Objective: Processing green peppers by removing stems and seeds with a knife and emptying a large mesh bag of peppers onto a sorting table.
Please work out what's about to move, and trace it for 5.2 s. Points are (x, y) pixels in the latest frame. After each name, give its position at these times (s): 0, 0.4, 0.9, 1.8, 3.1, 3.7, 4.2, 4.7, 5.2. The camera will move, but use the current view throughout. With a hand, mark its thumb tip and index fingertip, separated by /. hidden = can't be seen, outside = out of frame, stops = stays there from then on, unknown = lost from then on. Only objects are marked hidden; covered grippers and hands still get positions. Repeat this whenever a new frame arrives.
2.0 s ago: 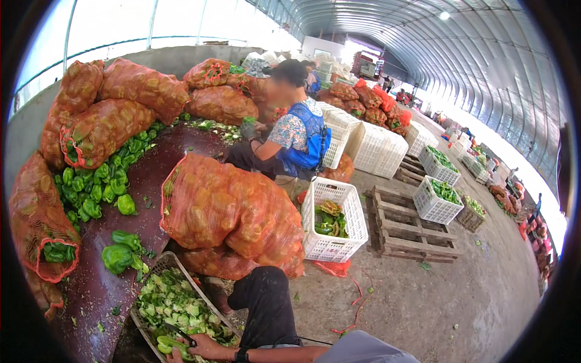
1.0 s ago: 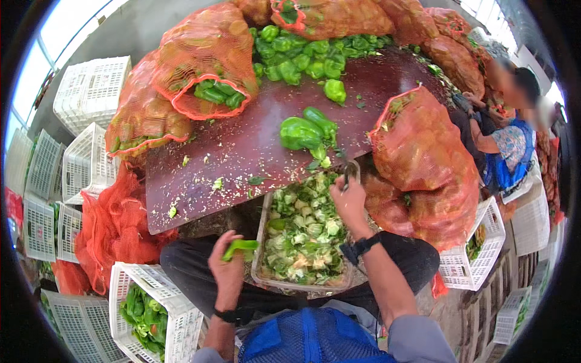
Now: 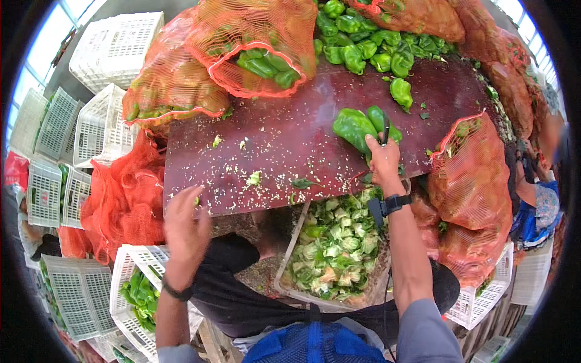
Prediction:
curved black knife: (385, 130) (368, 129) (363, 144) (326, 167) hidden hidden (333, 255) (343, 249) (356, 252)
large green bell pepper: (354, 129) (347, 127) (338, 140) (307, 141) (355, 238) (342, 258) (326, 259) (318, 256) (326, 271)
left hand: (201, 210)/(198, 190) (309, 149)/(328, 121) (322, 151)/(341, 139) (298, 156)/(293, 135) (333, 257)/(336, 241) (336, 271)/(336, 248) (323, 266)/(324, 247) (313, 267)/(310, 247) (318, 283)/(315, 252)
right hand: (371, 136)/(377, 136) (354, 132)/(363, 130) (353, 156)/(350, 144) (323, 173)/(327, 168) (339, 260)/(351, 245) (330, 274)/(335, 271) (329, 270)/(331, 270) (334, 261)/(336, 264) (343, 269)/(353, 262)

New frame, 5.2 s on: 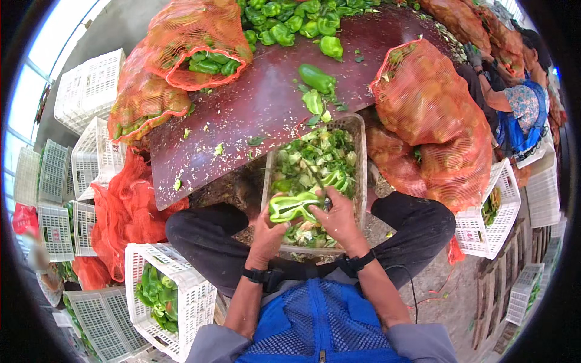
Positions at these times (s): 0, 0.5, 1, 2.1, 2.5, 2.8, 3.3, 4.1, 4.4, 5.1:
curved black knife: (320, 187) (341, 185) (356, 183) (281, 178) (296, 201) (312, 193) (313, 199) (325, 192) (320, 202) (311, 204)
large green bell pepper: (293, 208) (297, 213) (252, 210) hidden hidden hidden hidden hidden hidden hidden
cut green bell pepper half: (335, 181) (335, 181) (335, 181) (271, 214) (277, 215) (297, 218) (285, 216) (280, 217) (280, 222) (272, 217)
left hand: (290, 222)/(282, 196) (290, 223)/(285, 201) (248, 219)/(240, 200) (280, 219)/(281, 206) (280, 219)/(264, 202) (299, 223)/(282, 200) (292, 225)/(277, 203) (286, 228)/(285, 208) (281, 228)/(284, 204) (273, 222)/(272, 202)
right hand: (313, 206)/(320, 197) (328, 199)/(330, 202) (341, 189)/(350, 192) (281, 211)/(286, 203) (289, 224)/(303, 219) (297, 218)/(306, 211) (299, 221)/(306, 218) (314, 219)/(315, 213) (324, 229)/(312, 224) (304, 222)/(307, 223)

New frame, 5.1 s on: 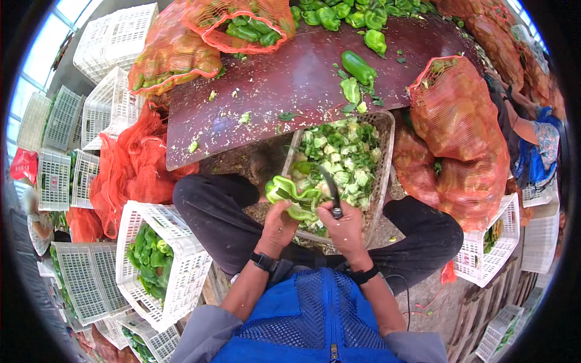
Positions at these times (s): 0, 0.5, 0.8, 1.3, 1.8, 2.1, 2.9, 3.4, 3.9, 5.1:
curved black knife: (332, 191) (329, 194) (371, 158) (348, 83) (346, 81) (349, 94) (359, 149) (349, 149) hidden (347, 181)
cut green bell pepper half: (292, 197) (293, 197) (299, 182) (296, 196) (300, 201) (297, 201) (317, 210) (278, 207) hidden hidden
light green pepper slice: (350, 90) (350, 90) (350, 90) (347, 88) (344, 87) (339, 93) (334, 172) (299, 221) hidden hidden
long green pepper: (359, 68) (359, 68) (359, 68) (359, 68) (359, 68) (359, 68) (359, 68) (359, 68) (343, 62) (318, 190)
left hand: (290, 203)/(291, 182) (290, 197)/(299, 185) (299, 189)/(296, 178) (295, 198)/(298, 192) (303, 205)/(304, 197) (301, 204)/(301, 195) (324, 214)/(318, 180) (285, 206)/(275, 185) (130, 241)/(120, 235) (322, 204)/(312, 183)
right hand: (321, 209)/(324, 210) (316, 213)/(317, 218) (360, 175)/(365, 174) (349, 101)/(360, 96) (343, 100)/(356, 94) (347, 107)/(353, 98) (341, 173)/(343, 166) (342, 175)/(341, 163) (350, 78)/(363, 71) (335, 210)/(339, 194)

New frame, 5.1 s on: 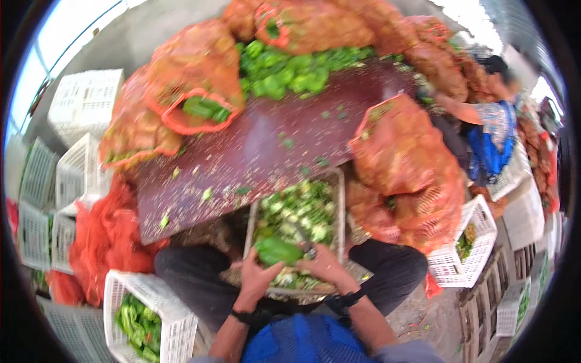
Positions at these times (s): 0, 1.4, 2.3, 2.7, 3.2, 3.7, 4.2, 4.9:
curved black knife: (303, 239) hidden (291, 247) (298, 249) (290, 243) (286, 237) (275, 253) (301, 227)
long green pepper: (278, 251) (291, 254) (270, 248) (266, 246) (265, 254) (278, 256) (170, 275) (134, 327)
long green pepper half: hidden hidden (304, 234) (304, 234) (304, 234) (304, 234) (304, 234) (295, 249)
left hand: (284, 263)/(271, 246) (294, 266)/(283, 243) (273, 257)/(264, 244) (261, 254)/(255, 240) (254, 256)/(254, 238) (281, 266)/(265, 243) (183, 277)/(165, 266) (201, 279)/(196, 265)
right hand: (297, 266)/(299, 251) (298, 269)/(303, 264) (291, 270)/(295, 273) (299, 261)/(304, 259) (283, 252)/(288, 247) (284, 260)/(283, 259) (274, 270)/(278, 271) (295, 246)/(304, 234)

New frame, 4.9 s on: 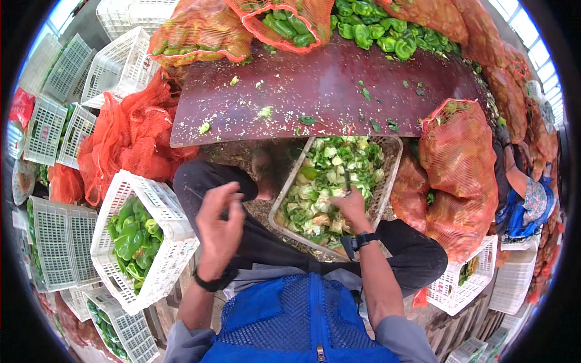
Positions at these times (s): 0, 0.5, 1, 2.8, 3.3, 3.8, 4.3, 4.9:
curved black knife: (348, 181) (339, 201) (328, 209) (328, 212) (364, 204) (332, 201) (342, 206) (380, 254)
long green pepper half: (336, 201) (324, 224) (317, 207) (317, 206) (327, 208) (189, 189) hidden hidden
left hand: (233, 202)/(234, 185) (329, 204)/(333, 196) (315, 206)/(318, 205) (305, 198)/(317, 204) (314, 195)/(323, 190) (178, 187)/(173, 165) (114, 211)/(96, 202) (297, 177)/(304, 159)
right hand: (334, 199)/(347, 190) (327, 234)/(330, 216) (316, 234)/(323, 225) (322, 223)/(325, 218) (346, 219)/(353, 220) (321, 219)/(324, 213) (332, 228)/(336, 207) (372, 258)/(380, 249)

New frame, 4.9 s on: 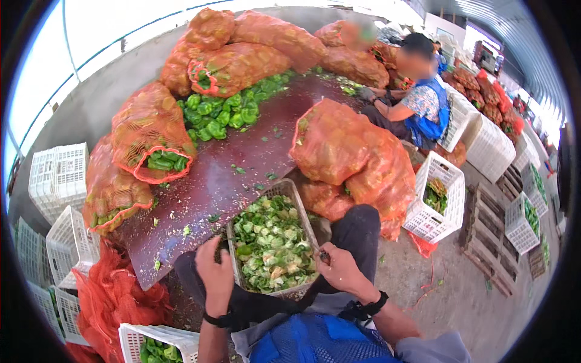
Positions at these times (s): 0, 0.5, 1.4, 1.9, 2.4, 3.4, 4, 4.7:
curved black knife: (323, 256) (305, 191) (315, 227) (303, 231) (348, 187) (419, 186) (416, 188) (413, 192)
beige crate of pepper scraps: (271, 240) (272, 240) (282, 265) (278, 265) (301, 209) stops
left hand: (223, 253)/(218, 240) (235, 259)/(220, 249) (241, 275)/(241, 286) (238, 281)/(239, 291) (304, 140)/(296, 128) (325, 130)/(320, 116) stops
right hand: (319, 263)/(321, 254) (301, 192)/(304, 185) (311, 229)/(315, 222) (301, 237)/(307, 227) (341, 189)/(347, 191) (416, 182)/(417, 187) (414, 185)/(415, 189) (410, 188)/(412, 191)

